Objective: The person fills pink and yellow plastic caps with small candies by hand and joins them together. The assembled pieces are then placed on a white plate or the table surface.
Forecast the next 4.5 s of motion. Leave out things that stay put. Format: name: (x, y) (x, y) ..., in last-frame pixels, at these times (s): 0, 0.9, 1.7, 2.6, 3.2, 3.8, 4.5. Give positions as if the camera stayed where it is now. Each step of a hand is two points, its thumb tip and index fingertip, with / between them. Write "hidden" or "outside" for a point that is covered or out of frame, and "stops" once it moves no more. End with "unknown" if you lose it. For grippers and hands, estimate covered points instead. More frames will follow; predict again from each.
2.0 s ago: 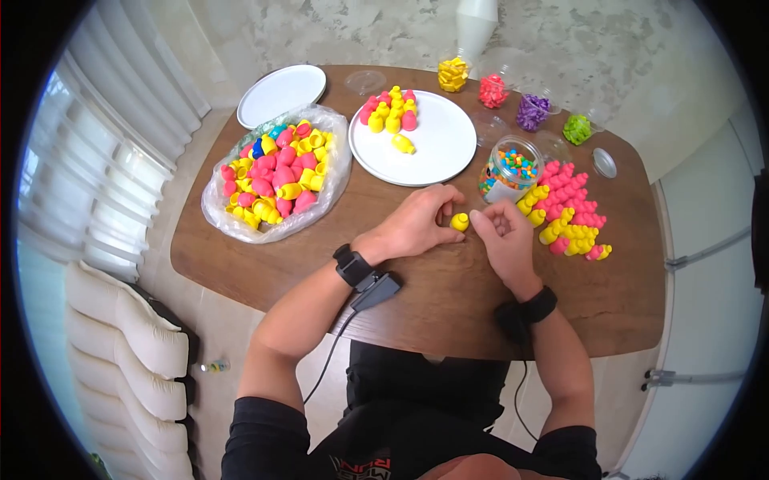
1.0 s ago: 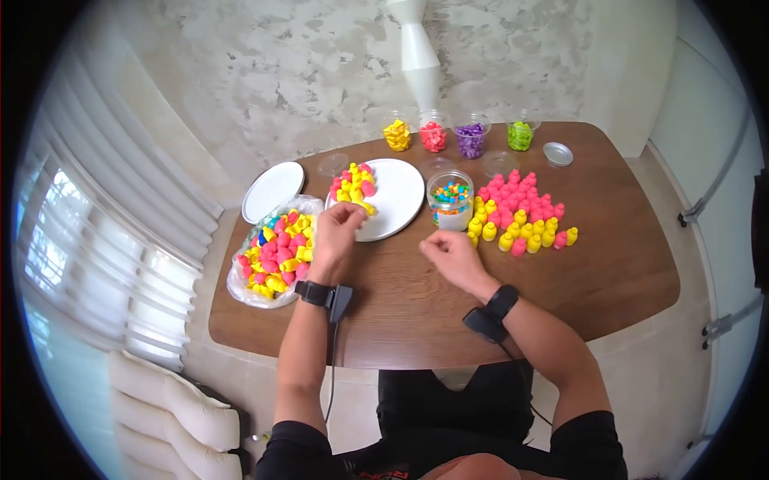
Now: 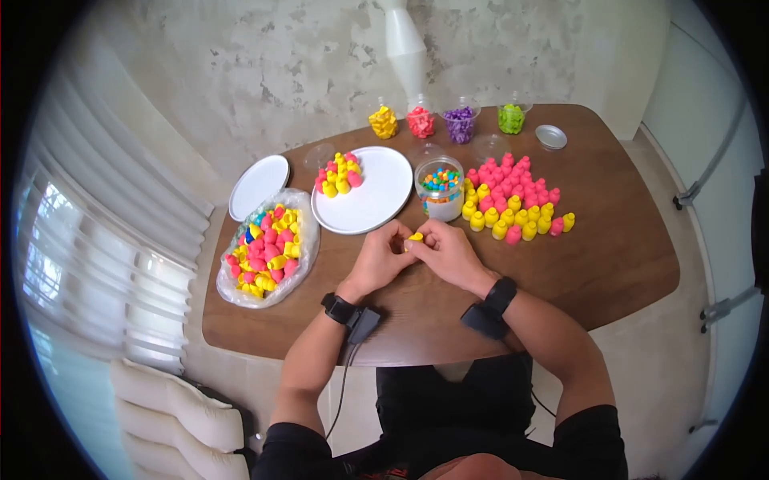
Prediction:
yellow plastic capsule body: (413, 240) (415, 246) hidden (408, 250) (412, 246) (462, 221) (462, 221)
yellow plastic cap: (418, 236) (420, 234) (421, 230) (414, 241) (414, 242) (462, 214) (462, 214)
left hand: (418, 251)/(410, 241) (418, 256)/(415, 243) (426, 173)/(435, 158) (410, 256)/(406, 242) (404, 254)/(402, 244) (394, 253)/(408, 236) (379, 229)/(384, 223)
right hand: (408, 245)/(422, 244) (417, 224)/(418, 234) (410, 234)/(418, 236) (407, 248)/(412, 240) (401, 250)/(409, 244) (391, 283)/(397, 283) (421, 236)/(423, 228)

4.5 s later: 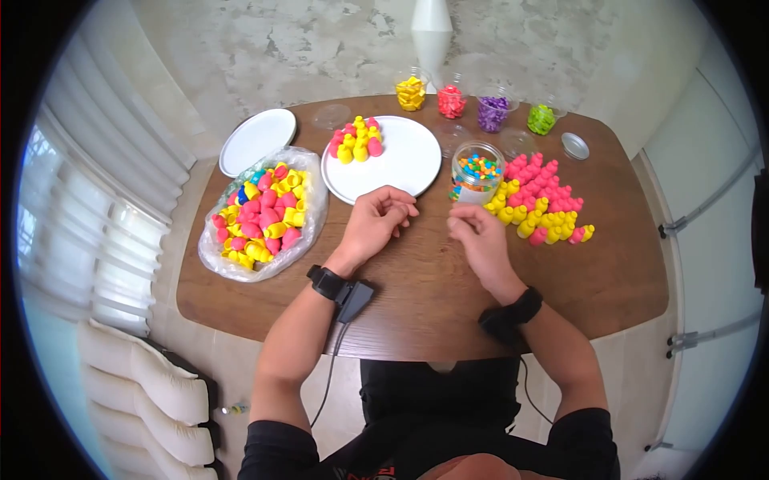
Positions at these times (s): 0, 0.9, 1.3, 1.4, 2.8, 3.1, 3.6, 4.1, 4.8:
pink plastic capsule body: (375, 148) (375, 148) (384, 152) (390, 164) (439, 224) (421, 200) (482, 151) (436, 225) (427, 228)
pink plastic cap: hidden hidden hidden hidden (449, 212) (453, 212) (457, 219) (461, 212) (435, 223)
left hand: (406, 208)/(413, 203) (379, 142)/(367, 132) (394, 165)/(383, 156) (401, 176)/(389, 169) (446, 235)/(441, 218) (428, 210)/(423, 194) (486, 165)/(483, 142) (436, 236)/(436, 218) (436, 235)/(429, 220)
right hand: (450, 222)/(451, 215) (431, 239)/(432, 241) (431, 239)/(432, 240) (432, 238)/(433, 242) (456, 206)/(449, 207) (443, 215)/(445, 214) (438, 224)/(443, 224) (448, 216)/(451, 215) (436, 226)/(437, 220)

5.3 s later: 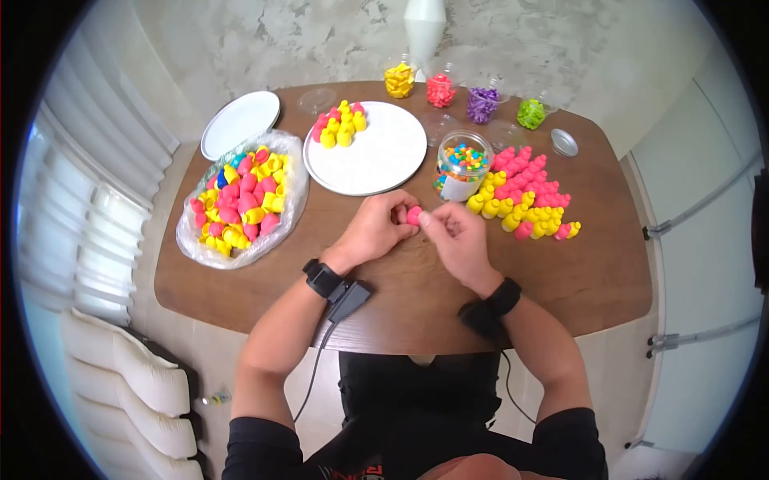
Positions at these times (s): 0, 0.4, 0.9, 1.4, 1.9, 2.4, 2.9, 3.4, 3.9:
pink plastic capsule body: (413, 217) (453, 212) (477, 200) stops
pink plastic cap: (416, 212) (454, 206) (481, 196) stops
yellow plastic capsule body: (344, 138) (344, 138) (344, 138) (359, 148) (377, 159) (425, 211) (422, 212) (413, 182) (458, 141)
yellow plastic cap: hidden hidden hidden hidden (379, 163) (430, 209) (449, 199) (434, 202) (437, 201)
left hand: (410, 229)/(415, 212) (389, 193)/(400, 185) (366, 177)/(374, 167) (346, 137)/(335, 125) (393, 172)/(378, 167) (429, 221)/(423, 205) (429, 219)/(423, 211) (423, 191)/(415, 174) (474, 147)/(461, 138)
right hand: (422, 217)/(426, 224) (398, 249)/(401, 212) (436, 206)/(439, 197) (425, 219)/(424, 223) (427, 215)/(426, 214) (418, 217)/(426, 209) (436, 199)/(431, 200) (424, 202)/(432, 199) (431, 203)/(436, 197)

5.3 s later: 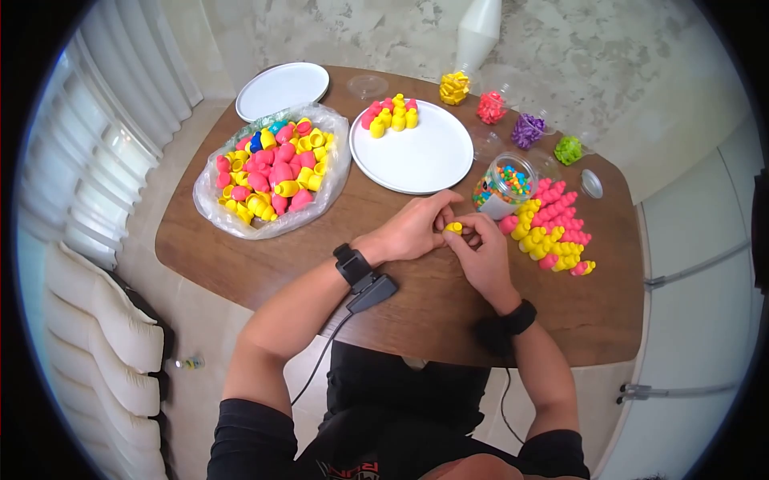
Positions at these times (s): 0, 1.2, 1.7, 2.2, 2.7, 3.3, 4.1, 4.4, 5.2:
yellow plastic capsule body: (452, 228) hidden (511, 224) stops
yellow plastic cap: (457, 226) hidden (516, 219) stops
yellow plastic capsule body: (377, 128) (377, 128) (393, 142) (464, 225) (452, 229) (448, 204) (491, 174) (453, 218) (449, 225)
yellow plastic cap: hidden hidden (401, 147) (470, 225) (467, 224) (473, 213) (476, 216) (475, 218) (457, 222)
left hand: (447, 240)/(461, 200) (387, 145)/(385, 134) (401, 156)/(390, 137) (464, 238)/(464, 221) (460, 242)/(455, 227) (454, 217)/(455, 200) (498, 188)/(498, 170) (455, 230)/(460, 203) (451, 235)/(452, 215)
right hand: (451, 232)/(457, 225) (491, 209)/(485, 222) (472, 224)/(472, 237) (463, 233)/(473, 229) (461, 229)/(462, 224) (471, 218)/(472, 209) (467, 220)/(472, 215) (469, 226)/(472, 221) (454, 231)/(456, 220)

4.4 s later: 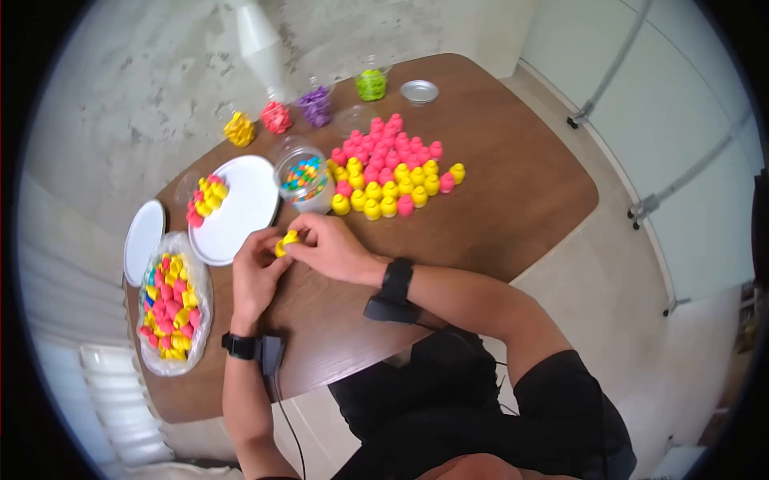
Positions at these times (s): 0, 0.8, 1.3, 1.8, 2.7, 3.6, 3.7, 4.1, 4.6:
yellow plastic capsule body: (281, 248) (291, 252) (292, 250) (297, 254) (345, 198) (345, 198) (345, 198) hidden hidden
yellow plastic cap: (291, 236) (296, 244) (296, 244) (295, 248) (342, 191) (342, 191) (342, 191) hidden hidden
pink plastic capsule body: (195, 218) (195, 218) (195, 218) (195, 218) (195, 218) (230, 225) (259, 233) (299, 241) (298, 239)
pink plastic cap: hidden hidden hidden hidden hidden (240, 220) (270, 228) (314, 230) hidden
left hand: (290, 256)/(278, 232) (293, 261)/(281, 246) (290, 260)/(278, 243) (298, 267)/(287, 248) (229, 236)/(230, 228) (242, 222)/(233, 225) (269, 233)/(257, 232) (303, 249)/(290, 242) (301, 248)/(290, 237)
right hand: (289, 247)/(295, 238) (291, 257)/(287, 246) (289, 259)/(288, 250) (302, 219)/(305, 240) (296, 231)/(309, 249) (295, 233)/(310, 244) (293, 234)/(301, 235) (293, 251)/(298, 242) (292, 230)/(296, 236)

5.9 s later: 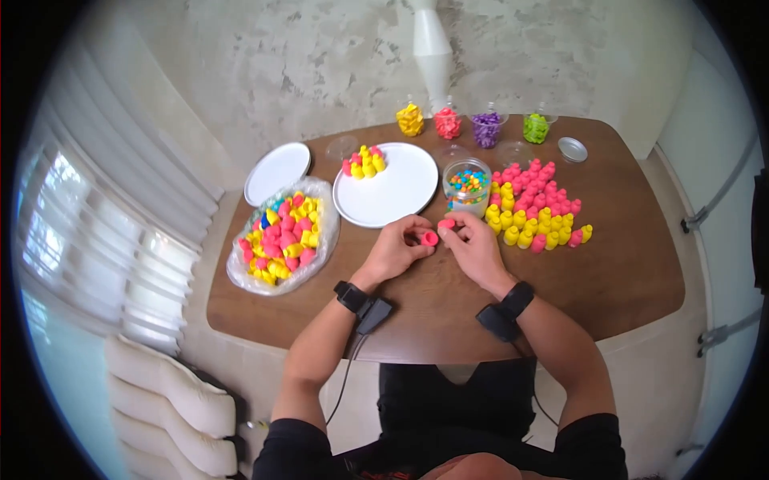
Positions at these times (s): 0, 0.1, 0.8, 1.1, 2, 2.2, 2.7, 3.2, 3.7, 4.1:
pink plastic capsule body: (429, 239) (433, 242) (443, 242) (443, 240) (478, 226) stops
pink plastic cap: (447, 223) (446, 230) (453, 237) (451, 236) (479, 220) stops
pink plastic capsule: (347, 168) (347, 168) (347, 168) (347, 168) (347, 168) (347, 168) (347, 168) (345, 172) (342, 176) (431, 233)
left hand: (431, 247)/(430, 232) (433, 252)/(432, 238) (430, 249)/(420, 223) (428, 250)/(419, 224) (419, 237)/(427, 224) (412, 231)/(419, 219) (395, 215)/(399, 209) (344, 156)/(343, 146) (346, 184)/(340, 175) (438, 239)/(433, 228)
right hand: (441, 230)/(444, 225) (437, 235)/(441, 227) (427, 246)/(428, 238) (425, 245)/(430, 239) (414, 265)/(416, 263) (419, 249)/(422, 242) (442, 229)/(446, 239) (436, 238)/(444, 245) (436, 236)/(445, 244) (432, 239)/(440, 236)

